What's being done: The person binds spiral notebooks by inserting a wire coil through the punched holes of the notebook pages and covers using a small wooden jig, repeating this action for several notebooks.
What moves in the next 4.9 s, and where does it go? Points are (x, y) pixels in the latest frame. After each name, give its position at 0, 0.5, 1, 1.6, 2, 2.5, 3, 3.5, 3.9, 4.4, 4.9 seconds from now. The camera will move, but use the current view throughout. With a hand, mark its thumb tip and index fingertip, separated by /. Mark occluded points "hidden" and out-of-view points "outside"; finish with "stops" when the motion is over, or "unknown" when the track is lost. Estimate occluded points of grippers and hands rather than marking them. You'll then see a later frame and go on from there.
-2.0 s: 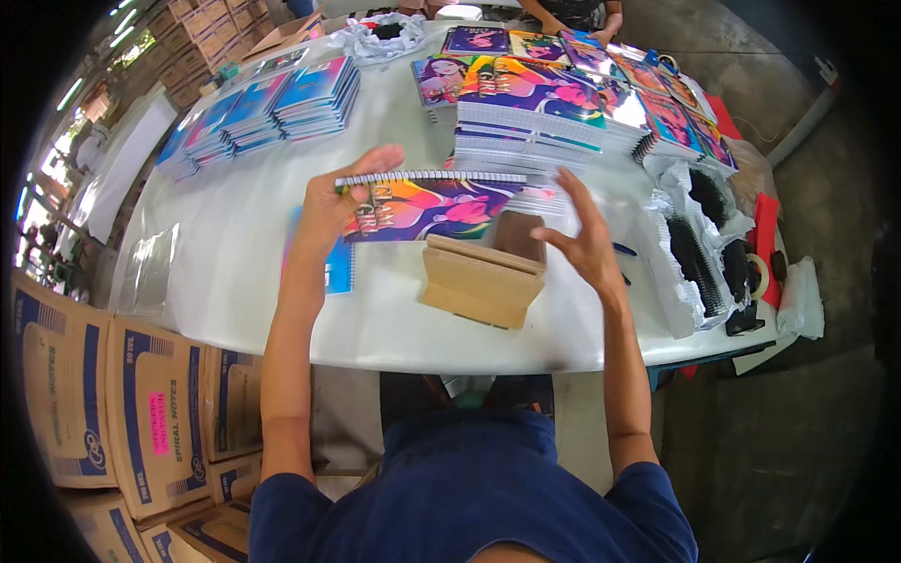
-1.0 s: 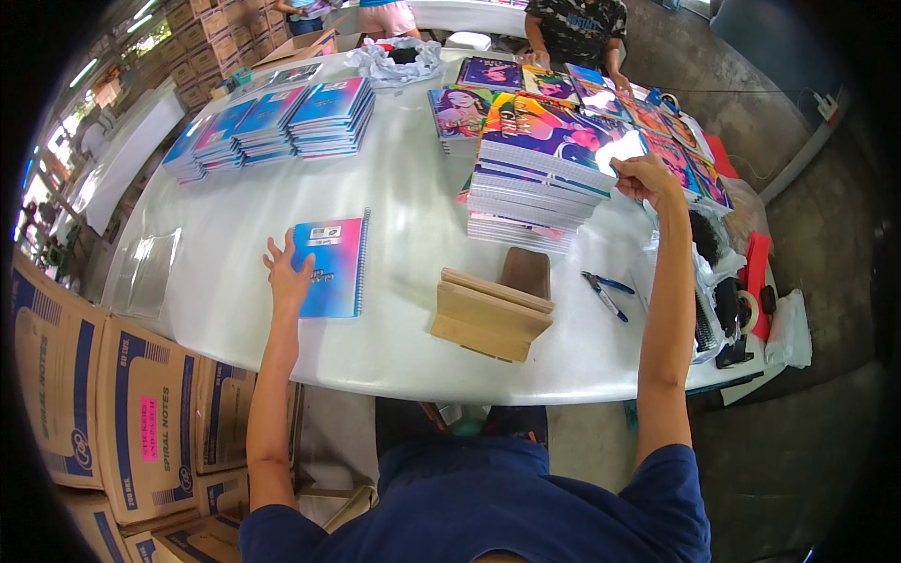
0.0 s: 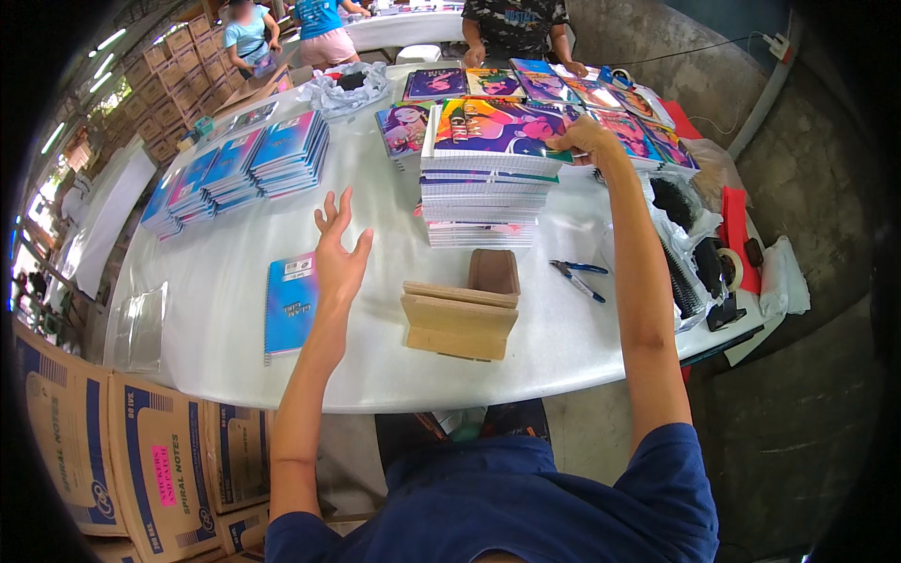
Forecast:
colorful Glam Girl notebook: (500, 129) (494, 130) (508, 126) (513, 127) (505, 126) (504, 120) (495, 217) (490, 286) (464, 297) (452, 300) (442, 301)
tan slotted binding jig: (459, 321) (459, 321) (459, 321) (459, 321) (459, 321) (459, 321) (459, 321) (459, 321) (459, 321) (458, 326) (499, 319)
left hand: (368, 235)/(347, 189) (406, 190)/(396, 140) (396, 191)/(383, 137) (405, 136)/(389, 126) (410, 170)/(389, 137) (425, 106)/(450, 120) (425, 204)/(438, 171) (427, 279)/(455, 249) (421, 299)/(416, 241) (428, 327)/(384, 269) (351, 312)/(313, 279)
right hand: (539, 139)/(560, 139) (533, 139)/(561, 135) (452, 178)/(418, 148) (454, 141)/(438, 120) (455, 178)/(433, 156) (462, 128)/(455, 105) (556, 237)/(563, 222) (543, 305)/(543, 293) (527, 342)/(525, 312) (489, 345)/(501, 299) (640, 235)/(647, 232)

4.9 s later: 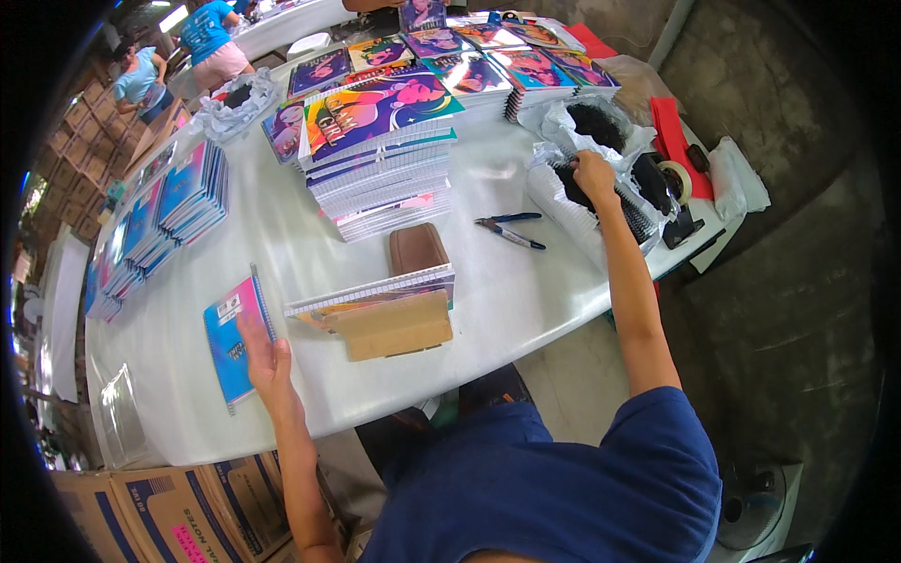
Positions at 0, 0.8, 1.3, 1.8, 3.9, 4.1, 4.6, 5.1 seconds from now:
colorful Glam Girl notebook: (372, 296) (345, 302) (347, 308) (360, 305) (388, 291) stops
black wire coil: hidden (499, 262) (519, 270) (511, 289) (480, 273) (481, 270) (462, 268) (438, 274)
flat brown pad: (417, 249) (417, 249) (417, 249) (417, 249) (413, 265) (414, 264) (401, 256) (375, 251)
left hand: (284, 338)/(240, 315) (446, 279)/(442, 240) (448, 286)/(448, 239) (460, 311)/(467, 258) (411, 299)/(377, 215) (408, 298)/(367, 214) (382, 301)/(338, 223) (364, 305)/(317, 229)
right hand: (573, 166)/(579, 162) (464, 273)/(456, 258) (473, 277)/(466, 258) (463, 242)/(463, 241) (446, 253)/(428, 255) (426, 271)/(420, 261) (410, 268)/(405, 261) (386, 249)/(372, 257)

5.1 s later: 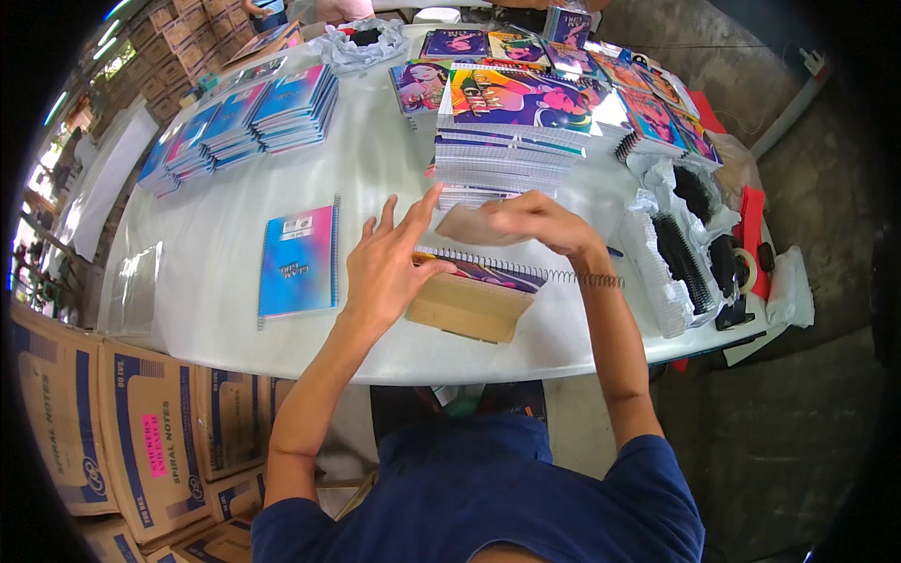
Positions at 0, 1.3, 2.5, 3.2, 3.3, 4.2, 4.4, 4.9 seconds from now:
colorful Glam Girl notebook: (462, 269) (462, 262) (442, 240) (397, 233) (345, 229) (289, 263) stops
black wire coil: (532, 270) (472, 254) (494, 249) (390, 200) (334, 190) (318, 241) stops
blue-handled pliers: (614, 252) (614, 252) (524, 326) (556, 262) (581, 250) (590, 267) stops
flat brown pad: (476, 227) (436, 232) (489, 243) stops
left hand: (447, 273)/(437, 184) (408, 248)/(358, 195) (477, 292)/(479, 243) (384, 242)/(357, 189) (327, 236)/(295, 186) (362, 248)/(353, 199) (400, 217)/(398, 165) (427, 182)/(411, 121)
right hand: (499, 229)/(475, 231) (441, 242)/(436, 226) (511, 346)/(514, 306) (564, 273)/(555, 255) (582, 259)/(582, 243) (578, 110)/(587, 112) (562, 112)/(576, 114) (575, 108)/(587, 111)

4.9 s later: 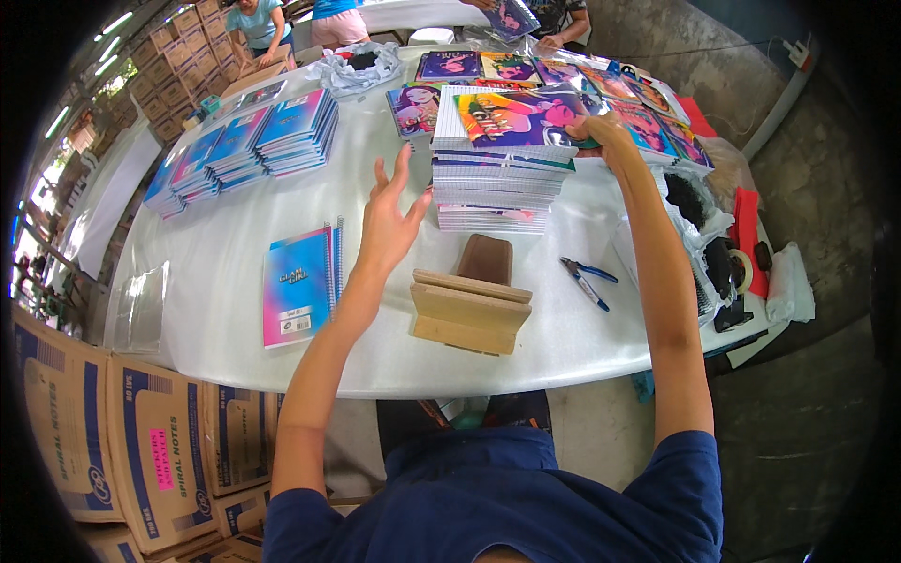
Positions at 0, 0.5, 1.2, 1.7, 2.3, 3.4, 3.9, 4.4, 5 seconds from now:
colorful Glam Girl notebook: (524, 120) (512, 116) (500, 109) (501, 107) (502, 107) (515, 110) (534, 97) (506, 277) (498, 279)
left hand: (423, 203)/(406, 146) (421, 171)/(400, 118) (405, 195)/(387, 143) (407, 191)/(391, 142) (404, 191)/(389, 143) (432, 154)/(427, 119) (450, 128)/(437, 115) (440, 271)/(463, 234) (440, 279)/(457, 251)
right hand: (562, 125)/(574, 126) (462, 158)/(429, 128) (452, 134)/(432, 128) (452, 139)/(434, 128) (448, 137)/(434, 130) (556, 86)/(584, 77) (585, 99)/(602, 103) (561, 306)/(567, 293) (553, 310)/(556, 303)

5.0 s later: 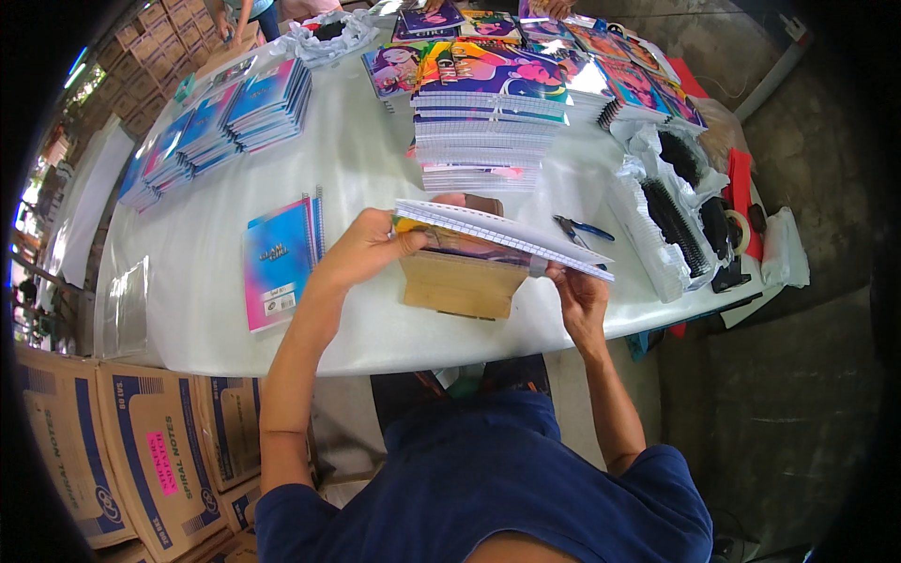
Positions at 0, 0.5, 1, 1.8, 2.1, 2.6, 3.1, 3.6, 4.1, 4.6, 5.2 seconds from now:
colorful Glam Girl notebook: (496, 239) (466, 237) (489, 237) (489, 237) (429, 246) (427, 244) (439, 252) (438, 239) (431, 242) (467, 243) (447, 245)
black wire coil: hidden hidden hidden (626, 184) (597, 244) (585, 252) (576, 276) (569, 251) (556, 251) (548, 245) (539, 244)
flat brown pad: (476, 205) (476, 205) (476, 205) (476, 205) (476, 205) (476, 205) (476, 205) (488, 200) (516, 226) (510, 220) (480, 223)
tan slotted binding jig: (460, 284) (462, 273) (523, 273) (523, 273) (523, 273) (523, 273) (485, 274) (487, 277) (486, 278) (479, 283) (469, 284)
left hand: (429, 243)/(445, 212) (423, 270)/(373, 211) (346, 241)/(301, 210) (486, 237)/(472, 167) (522, 249)/(523, 207) (517, 248)/(524, 207) (529, 271)/(538, 231) (527, 267)/(536, 192) (508, 262)/(505, 174) (491, 258)/(488, 170) (468, 254)/(458, 164)
right hand: (549, 271)/(551, 263) (482, 285)/(513, 241) (638, 193)/(646, 190) (614, 175)/(608, 167) (546, 233)/(541, 224) (547, 252)/(549, 234) (539, 271)/(539, 271) (511, 220)/(494, 201) (536, 238)/(517, 229) (546, 227)/(518, 222) (522, 223)/(491, 222)

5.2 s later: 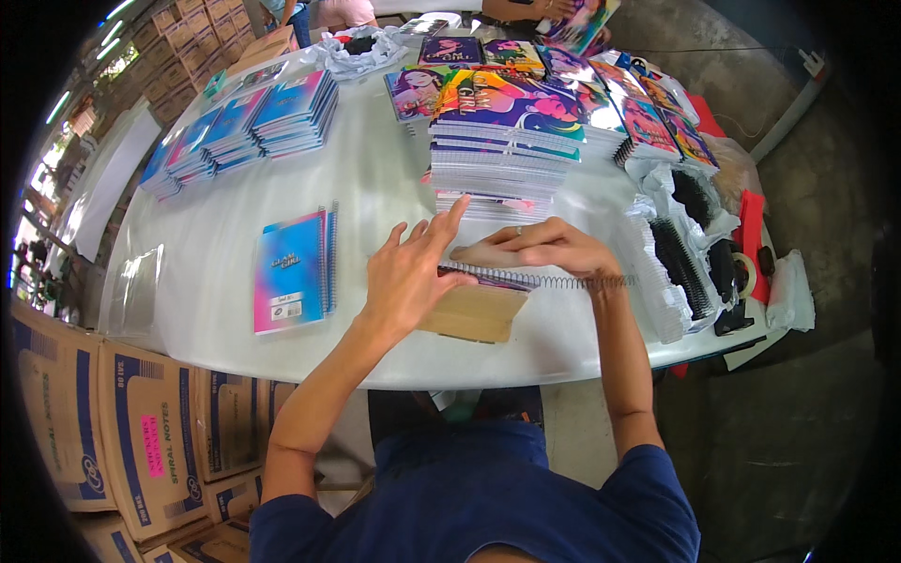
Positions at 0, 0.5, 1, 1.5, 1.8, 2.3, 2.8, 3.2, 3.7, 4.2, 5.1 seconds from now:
colorful Glam Girl notebook: (450, 274) (447, 269) (451, 267) (452, 266) (452, 268) (465, 264) (456, 263) (440, 264) (255, 242) (277, 264) (289, 270)
black wire coil: (542, 280) (518, 274) (487, 264) (470, 260) (459, 260) (470, 259) (507, 278) (489, 279) (255, 221) (219, 269) (319, 264)
blue-handled pliers: (599, 277) (599, 277) (599, 277) (599, 277) (599, 277) (581, 265) (527, 341) (516, 340) (579, 276) stops
flat brown pad: (486, 255) (459, 253) (432, 243) (418, 234) (434, 233) (492, 249) stops
left hand: (472, 284)/(468, 196) (454, 279)/(445, 192) (420, 271)/(386, 188) (408, 264)/(355, 199) (401, 253)/(395, 214) (430, 324)/(436, 246) (482, 320)/(508, 273) (448, 313)/(481, 269) (235, 267)/(221, 239) (204, 258)/(223, 216) (302, 224)/(283, 188)
right hand: (526, 259)/(497, 254) (482, 259)/(470, 253) (449, 252)/(450, 246) (447, 231)/(438, 239) (453, 242)/(445, 231) (575, 282)/(585, 253) (518, 360)/(515, 325) (519, 340)/(500, 331) (578, 240)/(585, 217) (316, 286)/(290, 245) (577, 114)/(594, 122)

